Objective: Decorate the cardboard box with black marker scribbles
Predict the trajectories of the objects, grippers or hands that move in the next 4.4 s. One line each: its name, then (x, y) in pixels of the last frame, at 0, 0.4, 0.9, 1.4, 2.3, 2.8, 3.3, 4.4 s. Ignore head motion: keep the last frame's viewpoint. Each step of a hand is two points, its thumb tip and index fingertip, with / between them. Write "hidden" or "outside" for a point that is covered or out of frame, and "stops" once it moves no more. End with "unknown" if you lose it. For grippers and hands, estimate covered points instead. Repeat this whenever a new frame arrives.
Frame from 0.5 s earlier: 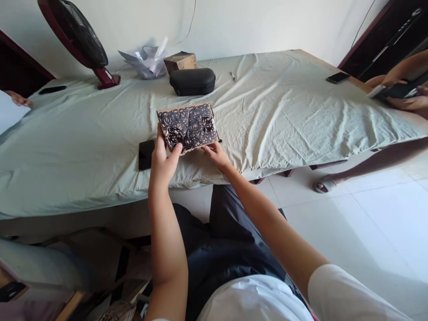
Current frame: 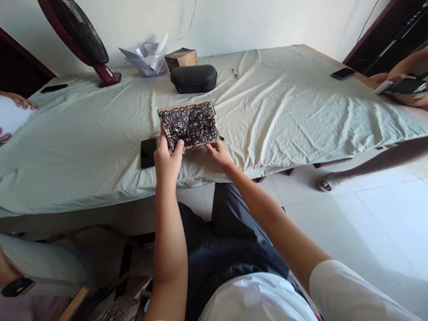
cardboard box with black scribbles: (189, 126) (197, 123) (180, 139) (171, 139) stops
black marker pen: hidden hidden (215, 135) (211, 134) (223, 130) (228, 121) (186, 134) (234, 144)
small black marker cap: hidden hidden hidden (203, 131) (214, 132) (215, 139) stops
right hand: (204, 143)/(205, 144) (215, 134)/(210, 133) (207, 138)/(205, 136) (206, 140)/(205, 138) (220, 129)/(221, 129) (229, 109)/(228, 119) (171, 132)/(171, 132) (233, 148)/(230, 140)

